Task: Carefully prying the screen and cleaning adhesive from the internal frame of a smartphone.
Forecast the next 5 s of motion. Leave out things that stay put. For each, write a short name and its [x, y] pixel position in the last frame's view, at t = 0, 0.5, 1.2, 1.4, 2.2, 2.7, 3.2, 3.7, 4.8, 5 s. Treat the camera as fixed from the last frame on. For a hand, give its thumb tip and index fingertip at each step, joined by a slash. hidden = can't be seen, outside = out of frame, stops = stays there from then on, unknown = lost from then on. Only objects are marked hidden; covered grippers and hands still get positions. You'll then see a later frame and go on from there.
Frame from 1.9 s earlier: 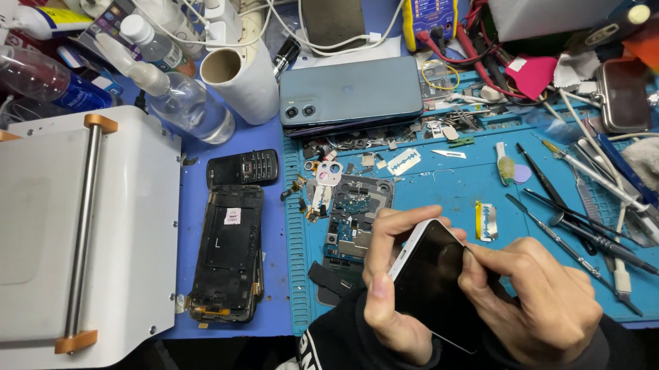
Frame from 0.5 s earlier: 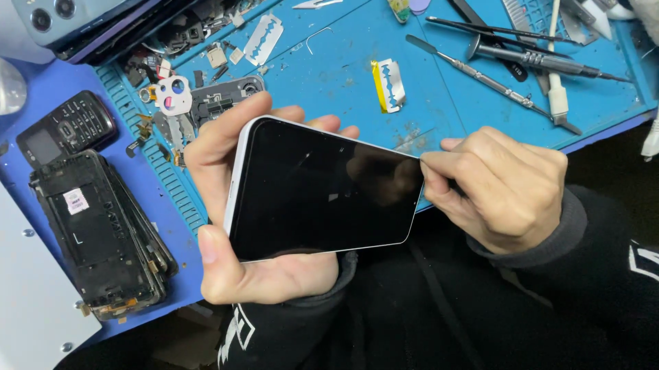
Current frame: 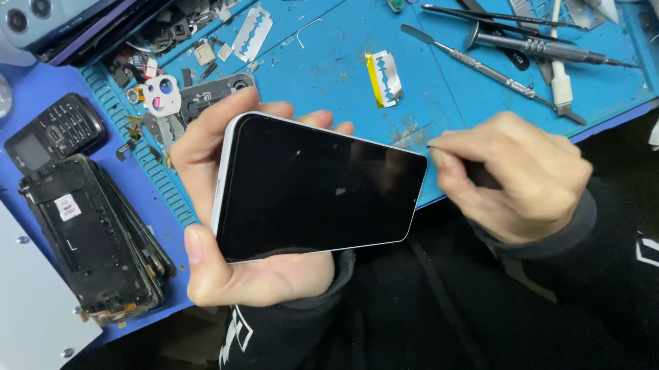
white-framed smartphone: [317, 188] [308, 170] [308, 187] [307, 190] [314, 201] [300, 215] [293, 218] [252, 254] [277, 262] [277, 261]
thin black pry tool: [474, 171] [477, 161] [453, 183] [451, 185] [447, 196] [408, 196] [467, 92] hidden hidden hidden
razor blade with yellow tape: [384, 79] [384, 79] [384, 79] [384, 79] [384, 79] [384, 79] [384, 79] [384, 79] [364, 103] [367, 105]
left hand: [188, 231]/[241, 114] [166, 180]/[232, 93] [191, 228]/[238, 124] [188, 236]/[238, 128] [207, 248]/[258, 144] [194, 260]/[256, 144] [173, 260]/[245, 149] [108, 297]/[192, 142] [160, 269]/[224, 135] [158, 271]/[224, 137]
right hand: [434, 148]/[441, 139] [441, 147]/[444, 135] [423, 162]/[429, 151] [425, 169]/[426, 152] [421, 167]/[424, 156] [378, 160]/[380, 155] [460, 109]/[455, 49] [389, 119]/[390, 76] [399, 144]/[365, 104] [408, 140]/[359, 97]

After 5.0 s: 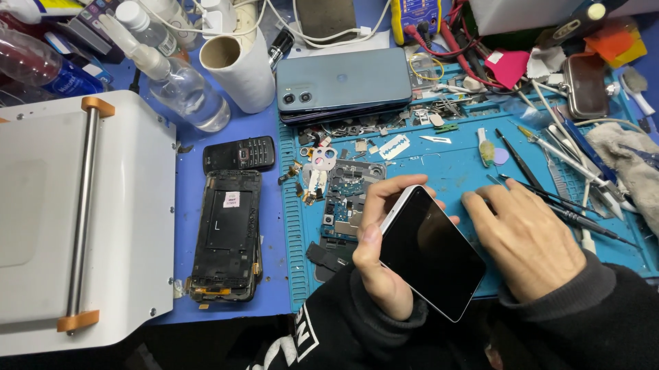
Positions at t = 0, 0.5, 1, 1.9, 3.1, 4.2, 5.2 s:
white-framed smartphone: [431, 252] [433, 250] [435, 244] [433, 232] [434, 246] [433, 237] [431, 234]
razor blade with yellow tape: [467, 204] [471, 208] [473, 208] [478, 210] [478, 217] [482, 215] [490, 229]
right hand: [492, 232]/[468, 195] [503, 254]/[479, 209] [502, 246]/[483, 216] [516, 234]/[492, 202] [513, 252]/[491, 217] [513, 241]/[493, 214] [504, 234]/[501, 216]

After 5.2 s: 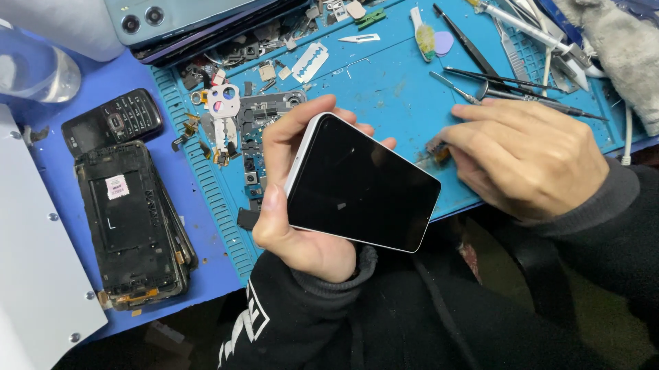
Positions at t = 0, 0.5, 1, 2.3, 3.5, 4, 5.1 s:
white-framed smartphone: [359, 185] [362, 185] [361, 186] [361, 185] [310, 214] [343, 231] [342, 223]
razor blade with yellow tape: [439, 151] [459, 139] [478, 134] [491, 142] [390, 12] hidden hidden
bare double-edge razor blade: [310, 62] [310, 62] [310, 62] [310, 62] [310, 62] [317, 66] [316, 76]
left hand: [272, 186]/[318, 112] [276, 187]/[323, 111] [277, 187]/[325, 114] [279, 186]/[326, 114] [266, 247]/[345, 157] [293, 266]/[372, 154] [290, 253]/[363, 141]
right hand: [456, 152]/[449, 131] [472, 140]/[458, 129] [490, 127]/[477, 119] [496, 133]/[487, 121] [393, 37]/[362, 8] [328, 73]/[308, 54] [335, 81]/[317, 63]

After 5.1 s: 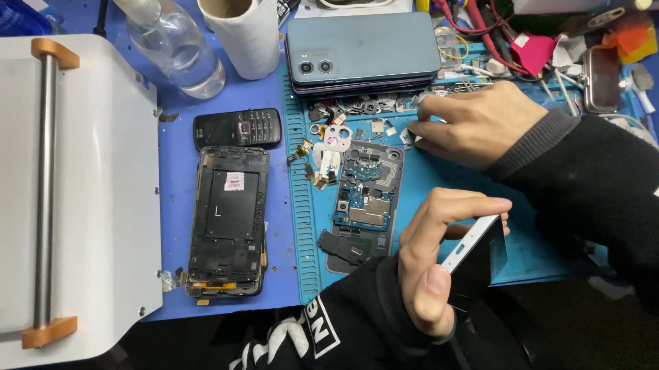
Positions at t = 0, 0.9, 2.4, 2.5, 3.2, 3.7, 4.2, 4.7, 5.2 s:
white-framed smartphone: [477, 255] [461, 253] [473, 238] [474, 238] [471, 227] [473, 226] stops
bare double-edge razor blade: [411, 137] [496, 166] hidden hidden [516, 229] [516, 228] [517, 220] [530, 212] [541, 218]
left hand: [445, 266]/[492, 199] [419, 247]/[469, 194] [419, 221]/[446, 175] [420, 220]/[446, 175] [416, 212]/[442, 177] [418, 211]/[442, 177] [422, 212]/[443, 179] [425, 209]/[446, 171] [423, 209]/[445, 169]
right hand: [430, 145]/[419, 128] [516, 166]/[507, 151] [526, 203]/[536, 205] [518, 202]/[542, 213] [535, 236]/[543, 201] [536, 219]/[531, 192] [540, 214]/[545, 190] [551, 220]/[537, 190] [545, 222]/[554, 210]

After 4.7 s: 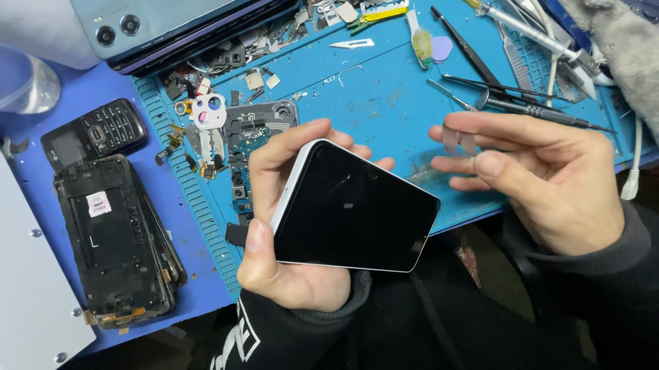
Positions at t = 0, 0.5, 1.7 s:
white-framed smartphone: [355, 210] [351, 212] [319, 217]
bare double-edge razor blade: [459, 144] [465, 154] [345, 131]
left hand: [249, 224]/[313, 137] [252, 221]/[311, 135] [233, 224]/[309, 151]
right hand: [476, 155]/[459, 116] [463, 163]/[470, 145] [355, 132]/[358, 121]

